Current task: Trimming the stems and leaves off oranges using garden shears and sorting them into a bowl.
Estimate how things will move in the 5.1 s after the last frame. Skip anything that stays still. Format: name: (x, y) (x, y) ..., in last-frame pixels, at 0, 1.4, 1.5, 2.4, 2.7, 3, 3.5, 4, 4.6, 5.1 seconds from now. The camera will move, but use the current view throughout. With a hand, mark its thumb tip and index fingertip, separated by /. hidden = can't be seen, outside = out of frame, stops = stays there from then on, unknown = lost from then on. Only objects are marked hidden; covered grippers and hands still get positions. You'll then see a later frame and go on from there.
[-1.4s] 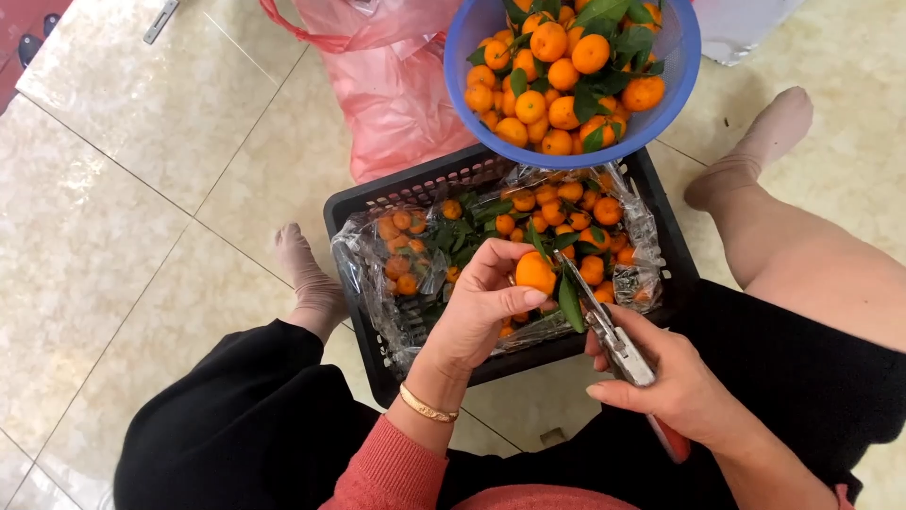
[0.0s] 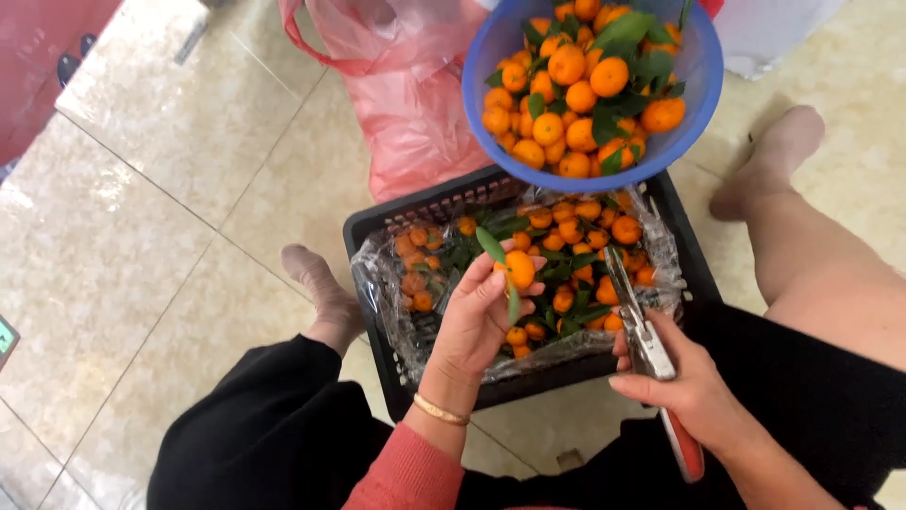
red-handled garden shears: (648, 351) (710, 340) (718, 295) (712, 228) (732, 232) (778, 235) (732, 247) (723, 256) (696, 253) (623, 320)
orange with two long leaves: (518, 269) (579, 187) (593, 215) (587, 224) (554, 74) hidden hidden hidden hidden hidden
small orange with short leaf: hidden hidden hidden hidden hidden hidden hidden hidden (478, 273) (499, 273)
left hand: (499, 274)/(513, 240) (594, 222)/(581, 165) (602, 247)/(595, 185) (577, 223)/(589, 199) (569, 110)/(538, 75) (452, 211)/(469, 215) (422, 249)/(424, 247) (430, 262)/(427, 245) (464, 274)/(467, 252) (482, 279)/(500, 246)
right hand: (622, 385)/(617, 316) (660, 376)/(678, 293) (648, 330)/(696, 239) (655, 264)/(692, 174) (671, 269)/(705, 180) (713, 276)/(748, 171) (699, 310)/(719, 195) (667, 310)/(691, 202) (646, 298)/(666, 201) (603, 360)/(604, 268)

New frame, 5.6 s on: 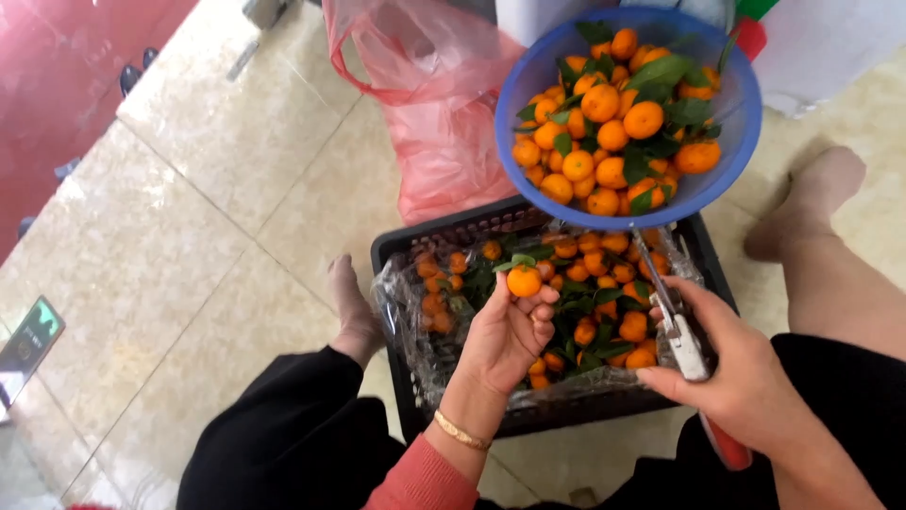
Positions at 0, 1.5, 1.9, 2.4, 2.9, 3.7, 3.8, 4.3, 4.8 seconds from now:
red-handled garden shears: (682, 344) (702, 353) (680, 348) (689, 321) (695, 340) (709, 364) (700, 366) (694, 377) (676, 377)
leafless orange: hidden hidden hidden (525, 286) (555, 327) (512, 340) stops
left hand: (500, 273)/(539, 269) (478, 298)/(475, 298) (465, 269)/(449, 269) (509, 298)/(530, 278) (538, 350)/(545, 274) (516, 325)/(507, 310) (488, 315)/(488, 301) (437, 270)/(430, 259) (472, 303)/(460, 290)
right hand: (649, 384)/(665, 291) (662, 389)/(687, 288) (647, 381)/(664, 283) (649, 360)/(662, 267) (651, 379)/(666, 285) (664, 404)/(683, 297) (658, 409)/(675, 301) (654, 410)/(670, 299) (643, 412)/(656, 302)

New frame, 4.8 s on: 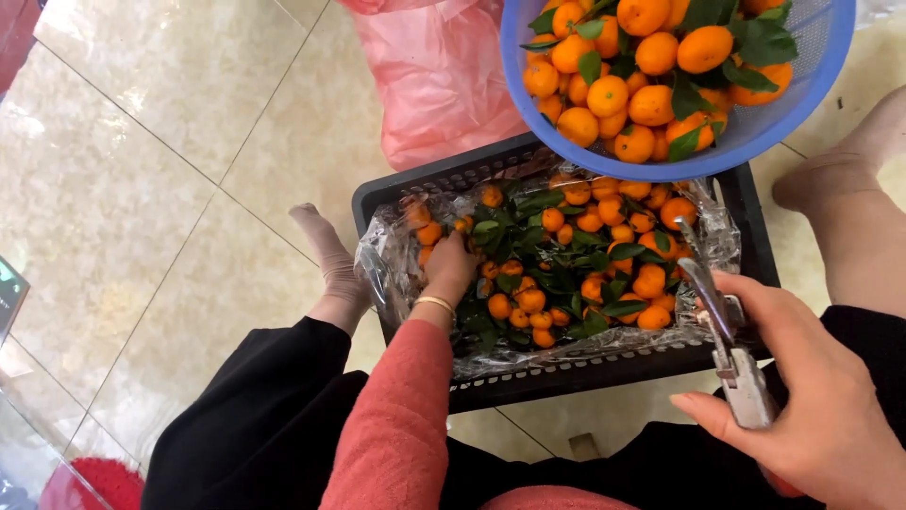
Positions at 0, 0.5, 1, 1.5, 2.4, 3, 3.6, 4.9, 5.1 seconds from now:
red-handled garden shears: (739, 377) (741, 362) (752, 389) (783, 340) (845, 373) (682, 395) (724, 389) (735, 381) (741, 380)
leafy sprig with two oranges: (464, 229) (528, 242) (565, 306) (671, 384) (592, 304) (554, 269) hidden hidden hidden
leafless orange: hidden hidden hidden hidden hidden hidden hidden (559, 285) (542, 279)
left hand: (476, 258)/(462, 243) (500, 257)/(526, 261) (523, 332)/(585, 323) (607, 440)/(653, 383) (577, 343)/(562, 297) (580, 323)/(549, 279) (437, 264)/(443, 258) (533, 300)/(555, 242) (511, 279)/(544, 235)
right hand: (691, 412)/(722, 284) (697, 408)/(718, 286) (705, 434)/(722, 305) (729, 411)/(718, 288) (765, 431)/(783, 301) (658, 455)/(641, 372) (694, 440)/(703, 326) (693, 427)/(711, 315) (696, 425)/(717, 314)

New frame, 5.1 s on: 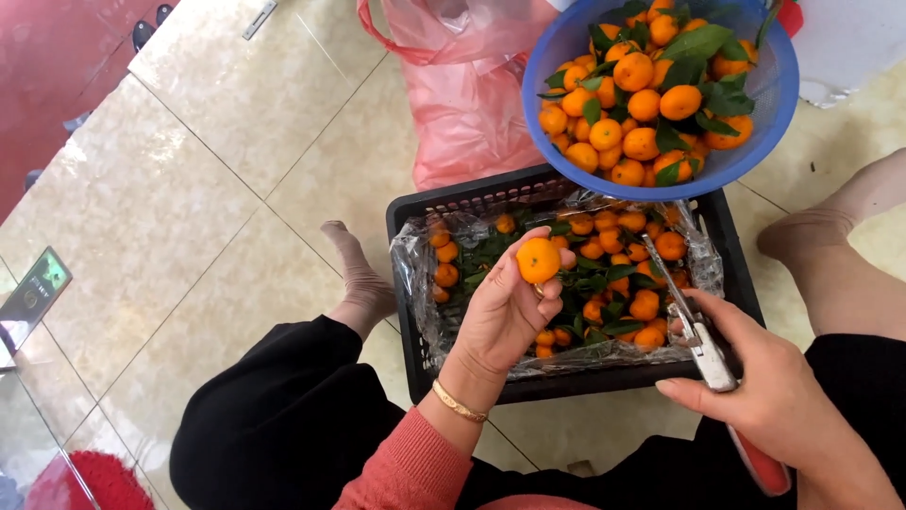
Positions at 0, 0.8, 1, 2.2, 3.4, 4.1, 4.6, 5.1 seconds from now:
red-handled garden shears: (708, 354) (708, 363) (711, 364) (697, 360) (696, 367) (692, 363) (707, 371) (703, 372)
orange with leafy stem: hidden hidden hidden hidden hidden (489, 250) (530, 263) (536, 271)
left hand: (512, 256)/(541, 227) (542, 263)/(543, 231) (536, 256)/(558, 231) (498, 269)/(515, 246) (456, 278)/(453, 255) (476, 253)/(485, 233) (505, 255)/(545, 247) (506, 252)/(563, 258)
right hand: (671, 394)/(687, 301) (674, 401)/(692, 304) (677, 404)/(693, 307) (667, 398)/(675, 302) (668, 407)/(680, 307) (663, 405)/(674, 304) (671, 414)/(681, 311) (666, 415)/(679, 311)

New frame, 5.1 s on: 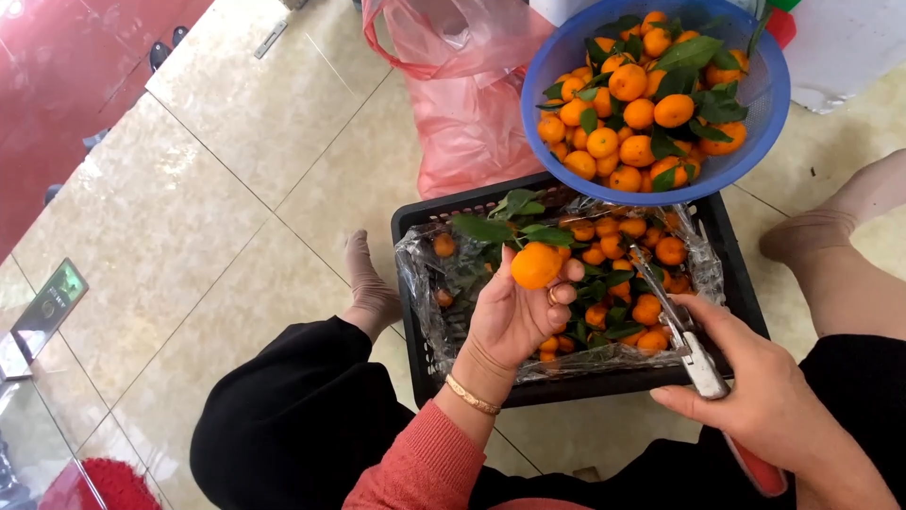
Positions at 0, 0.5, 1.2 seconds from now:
red-handled garden shears: (698, 361) (678, 364) (672, 384)
left hand: (506, 248)/(561, 252) (511, 249)/(531, 234) (455, 262)/(451, 260)
right hand: (663, 403)/(675, 303) (652, 405)/(662, 311) (652, 425)/(654, 323)

